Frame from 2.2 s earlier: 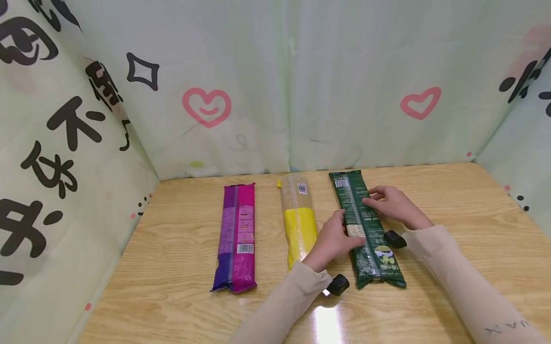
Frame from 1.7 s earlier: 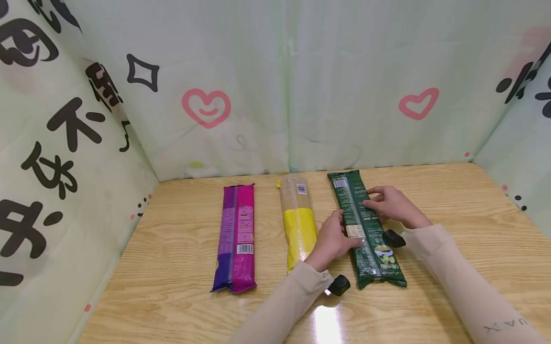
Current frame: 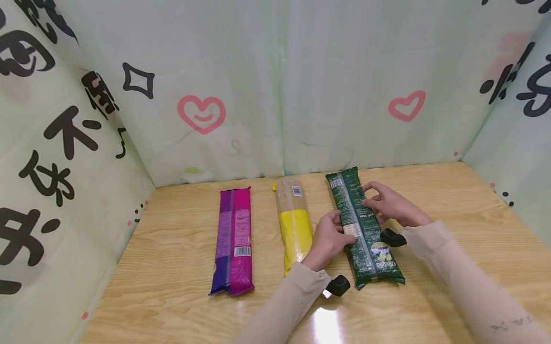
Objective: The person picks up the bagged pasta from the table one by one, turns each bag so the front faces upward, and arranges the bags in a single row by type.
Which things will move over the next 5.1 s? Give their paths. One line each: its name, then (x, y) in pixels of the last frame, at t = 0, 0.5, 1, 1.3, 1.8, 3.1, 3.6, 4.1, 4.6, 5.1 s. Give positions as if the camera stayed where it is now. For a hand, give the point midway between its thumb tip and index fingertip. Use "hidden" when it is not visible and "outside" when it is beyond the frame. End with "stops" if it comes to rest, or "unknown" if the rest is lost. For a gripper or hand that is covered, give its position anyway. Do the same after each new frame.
left hand: (353, 223) (353, 214) (358, 211) (357, 211) (358, 213) (352, 215) (355, 215) (358, 214) stops

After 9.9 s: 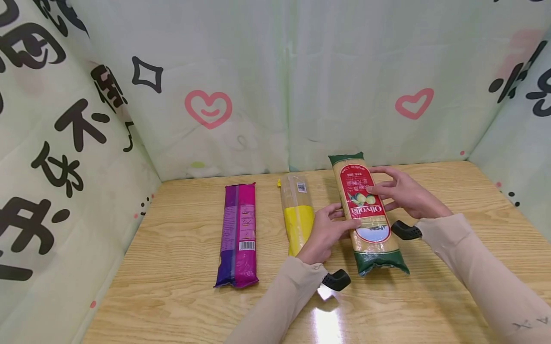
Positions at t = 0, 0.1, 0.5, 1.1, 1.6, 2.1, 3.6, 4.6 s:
green and red pasta bag: (365, 210) (366, 210) (370, 213) (374, 216) (376, 218) stops
left hand: (359, 211) (359, 211) (364, 214) (370, 216) (371, 217) (365, 212) (322, 203) (294, 210)
right hand: (373, 177) (373, 177) (376, 180) (380, 185) (382, 189) (385, 192) (346, 188) (331, 198)

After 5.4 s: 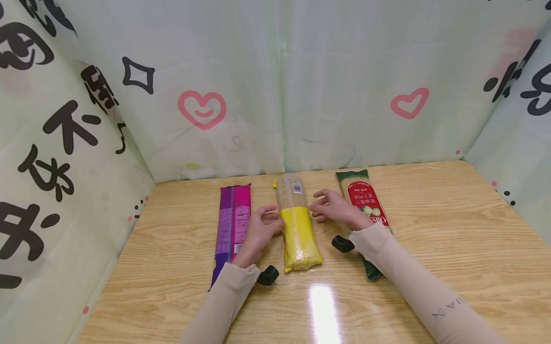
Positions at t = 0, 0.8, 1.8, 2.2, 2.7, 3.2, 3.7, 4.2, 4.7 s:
left hand: (287, 212) (291, 213) (293, 214) (295, 214) (294, 211) (299, 210) (302, 211) (297, 213) (292, 212)
right hand: (318, 201) (311, 203) (310, 204) (313, 202) (312, 199) (309, 199) (307, 198) stops

